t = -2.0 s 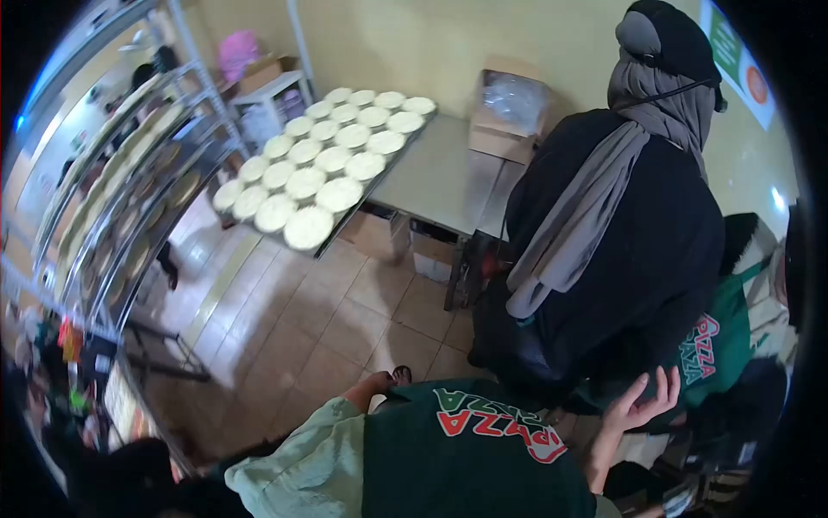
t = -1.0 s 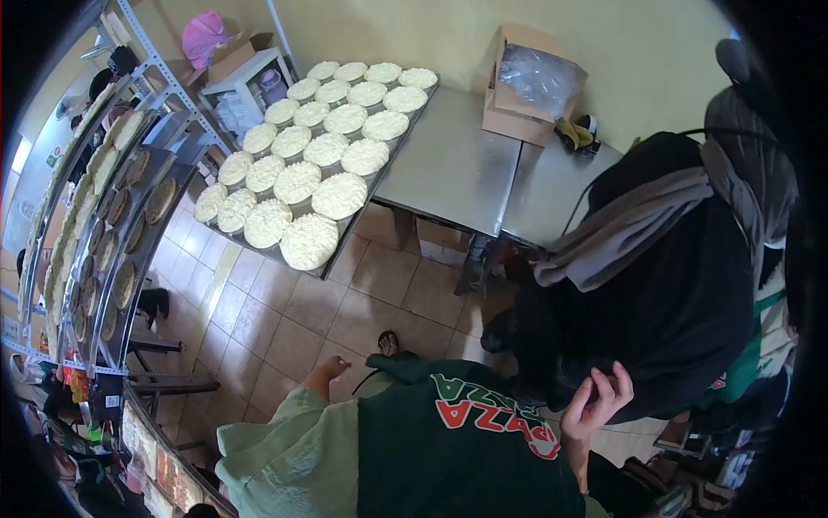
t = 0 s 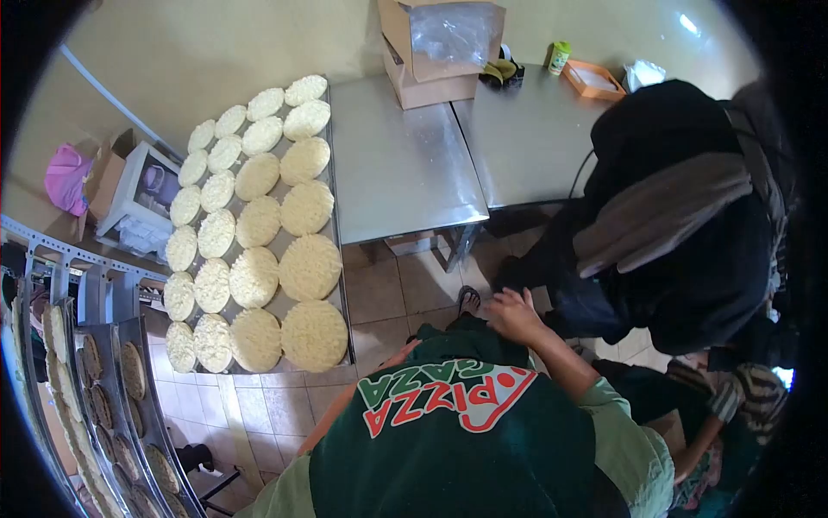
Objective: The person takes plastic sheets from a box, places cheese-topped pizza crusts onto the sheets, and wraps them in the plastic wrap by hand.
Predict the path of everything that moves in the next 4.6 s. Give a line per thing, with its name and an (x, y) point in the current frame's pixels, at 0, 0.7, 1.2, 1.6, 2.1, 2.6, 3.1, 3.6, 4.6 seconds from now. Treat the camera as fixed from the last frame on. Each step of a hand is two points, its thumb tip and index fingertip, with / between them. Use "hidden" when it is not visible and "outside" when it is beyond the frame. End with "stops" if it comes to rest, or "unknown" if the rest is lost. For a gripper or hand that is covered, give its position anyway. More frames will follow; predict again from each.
open cardboard box: (440, 47) (440, 47) (436, 32) (440, 26) (439, 36) (435, 46) stops
clear plastic sheet: hidden hidden (435, 59) (417, 74) (399, 124) (427, 154) (446, 146) (452, 182) (502, 199)
left hand: (421, 352)/(426, 340) (481, 109)/(473, 104) (463, 43)/(457, 43) (422, 51)/(428, 55) (373, 81)/(386, 87) (378, 115)/(371, 113) (421, 103)/(430, 108) (433, 137)/(440, 152) (484, 181)/(467, 146)
right hand: (487, 322)/(485, 307) (507, 119)/(502, 116) (529, 128)/(523, 125) (434, 55)/(429, 44) (426, 45)/(426, 38) (472, 96)/(459, 102) (489, 129)/(485, 126) (465, 143)/(463, 149) (546, 133)/(545, 124)

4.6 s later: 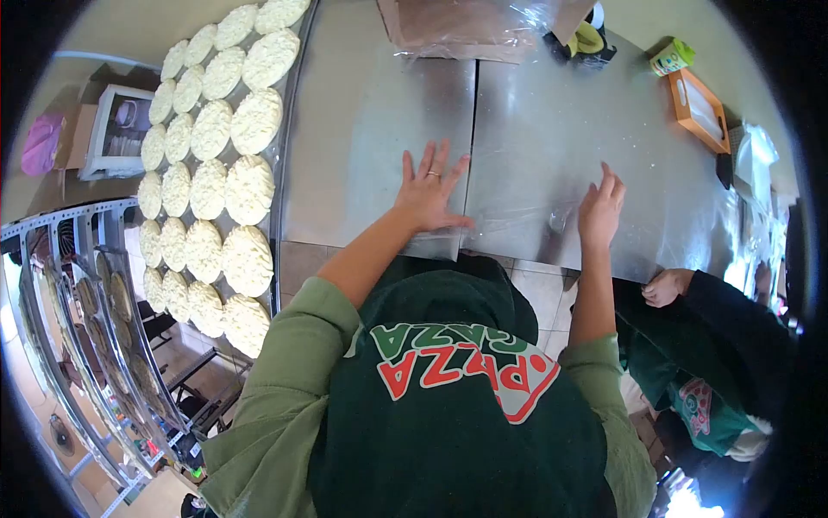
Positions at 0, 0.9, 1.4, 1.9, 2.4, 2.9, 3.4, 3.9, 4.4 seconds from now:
cheese-topped pizza crust: (246, 324) (246, 324) (246, 324) (246, 324) (244, 332) (236, 344) (223, 351) (340, 209) (503, 189)
clear plastic sheet: (505, 214) (496, 194) stops
left hand: (468, 216)/(466, 157) (292, 286)/(289, 278) (204, 309)/(200, 304) (234, 372)/(256, 354) (226, 366)/(248, 340) (219, 374)/(231, 328) (213, 388)/(215, 343) (255, 203)/(316, 179) (445, 139)/(489, 160)
right hand: (596, 184)/(603, 168) (509, 208)/(518, 170) (533, 197)/(538, 158) (531, 196)/(546, 162) unknown

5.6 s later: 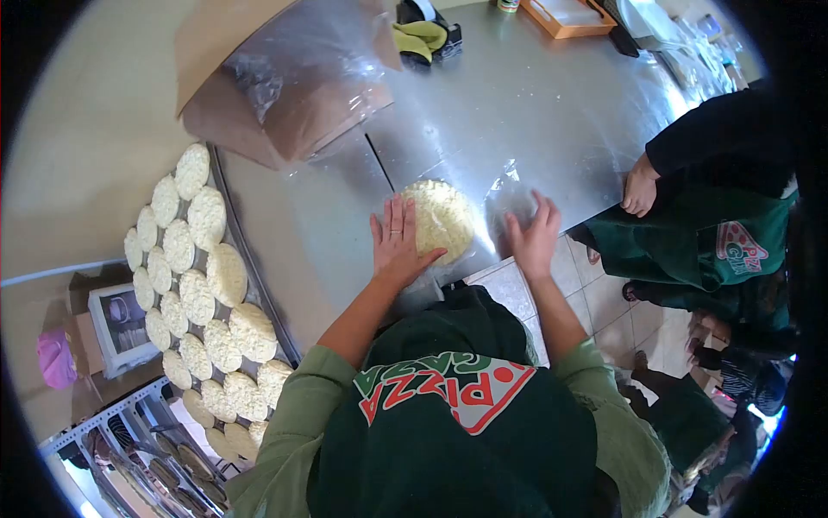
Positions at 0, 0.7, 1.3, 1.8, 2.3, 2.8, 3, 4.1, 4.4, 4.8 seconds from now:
cheese-topped pizza crust: (435, 223) (434, 223) (419, 233) (533, 156) (571, 131) stops
clear plastic sheet: (453, 220) (436, 225) (421, 235) (534, 158) (572, 134) stops
clear plastic sheet: hidden hidden hidden hidden (327, 195) (285, 247) (315, 230) (444, 222) (428, 225) (428, 225)
left hand: (442, 251)/(409, 202) (425, 222)/(410, 188) (372, 236)/(358, 222) (386, 157)/(341, 124) (287, 242)/(282, 235) (253, 308)/(245, 304) (248, 287)/(255, 290) (405, 260)/(366, 226) (400, 266)/(356, 233) (300, 347)/(263, 349)
right hand: (515, 212)/(532, 199) (436, 269)/(431, 256) (452, 220)/(463, 210) (550, 142)/(563, 131) (333, 259)/(303, 211) (265, 280)/(258, 271) (327, 246)/(319, 238) (504, 170)/(506, 163) (444, 211)/(436, 191) (452, 221)/(438, 195)

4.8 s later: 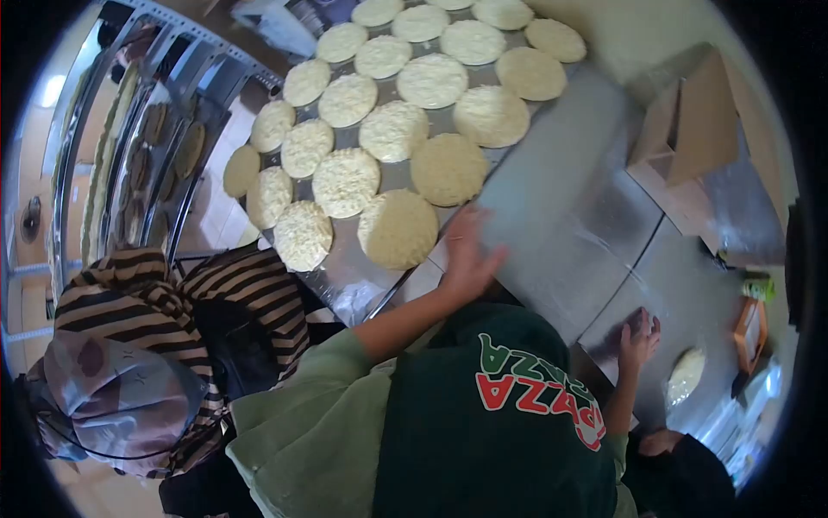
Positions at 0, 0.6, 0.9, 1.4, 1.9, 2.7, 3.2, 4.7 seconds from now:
cheese-topped pizza crust: (397, 229) (392, 225) (420, 236) (611, 300) (610, 301) (615, 306) (616, 306) (676, 375)
clear plastic sheet: (598, 287) (598, 287) (598, 287) (598, 287) (579, 288) (600, 309) (597, 301) (676, 377)
left hand: (502, 251)/(478, 208) (329, 235)/(373, 215) (368, 222)/(415, 208) (610, 242)/(624, 282) (568, 227)/(564, 212) (601, 336)/(636, 302) (624, 291)/(637, 266) (717, 203)/(721, 192)
right hand: (629, 329)/(646, 311) (635, 325)/(648, 308) (637, 330)/(655, 317) (641, 335)/(655, 326) (530, 296)/(539, 288) (641, 361)/(654, 368) (636, 357)/(638, 360) (696, 334)/(711, 328)

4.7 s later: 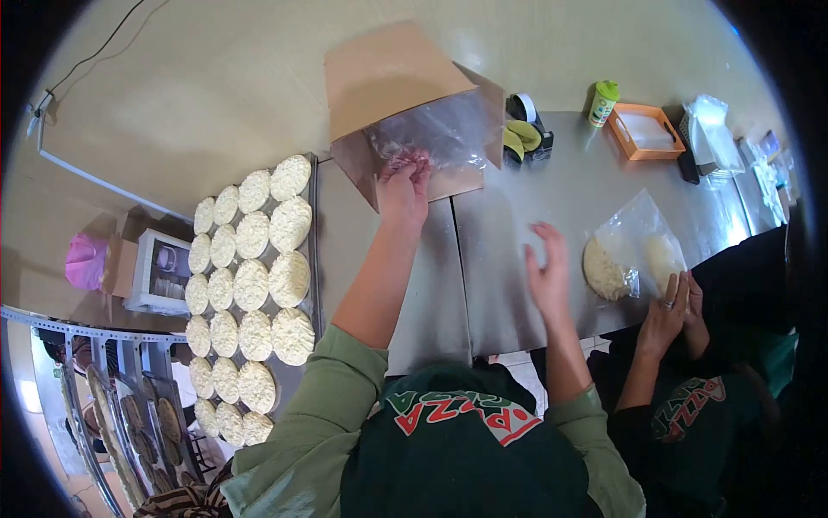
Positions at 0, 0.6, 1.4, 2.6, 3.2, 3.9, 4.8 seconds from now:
open cardboard box: (411, 114) (410, 110) (418, 147) stops
cheese-topped pizza crust: (292, 337) (292, 337) (292, 337) (292, 337) (292, 337) (295, 334) (444, 317)
clear plastic sheet: (408, 158) (367, 254) (377, 279) (472, 317) (468, 317) (455, 314) (455, 314)
left hand: (413, 163)/(407, 152) (303, 269)/(324, 252) (345, 281)/(349, 282) (438, 334)/(427, 300) (428, 363)/(419, 312) (253, 369)/(285, 349) (394, 298)/(422, 299)
right hand: (530, 251)/(537, 228) (381, 140)/(392, 123) (369, 290)/(364, 284) (515, 277)/(519, 274) (502, 329)/(505, 273) (493, 307)/(490, 279) (499, 279)/(507, 257)

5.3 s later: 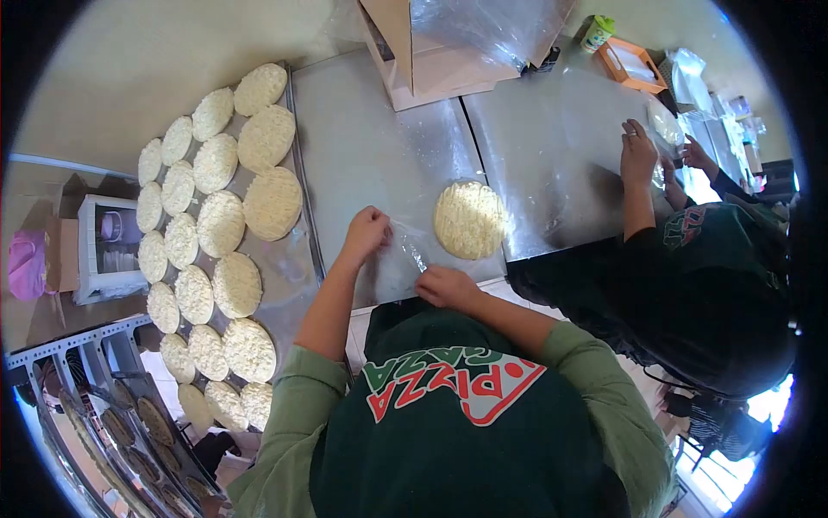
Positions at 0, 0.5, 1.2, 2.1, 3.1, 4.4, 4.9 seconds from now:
open cardboard box: (459, 47) (459, 47) (459, 47) (459, 47) (460, 7) (469, 36) (469, 36)
cheese-topped pizza crust: (470, 220) (478, 216) (474, 221) (484, 201) (591, 163) stops
clear plastic sheet: (446, 233) (466, 218) (467, 220) (478, 207) (591, 166) stops
clear plastic sheet: hidden hidden hidden hidden (403, 54) (413, 207) (437, 227)
left hand: (390, 219)/(386, 223) (478, 243)/(460, 198) (454, 207)/(442, 176) (458, 191)/(445, 189) (391, 75)/(402, 81) (348, 199)/(360, 202) (342, 228)/(354, 243)
right hand: (422, 293)/(424, 285) (506, 231)/(521, 207) (487, 263)/(480, 255) (502, 188)/(515, 179) (437, 36)/(437, 1) (457, 197)/(454, 191) (511, 177)/(504, 183)

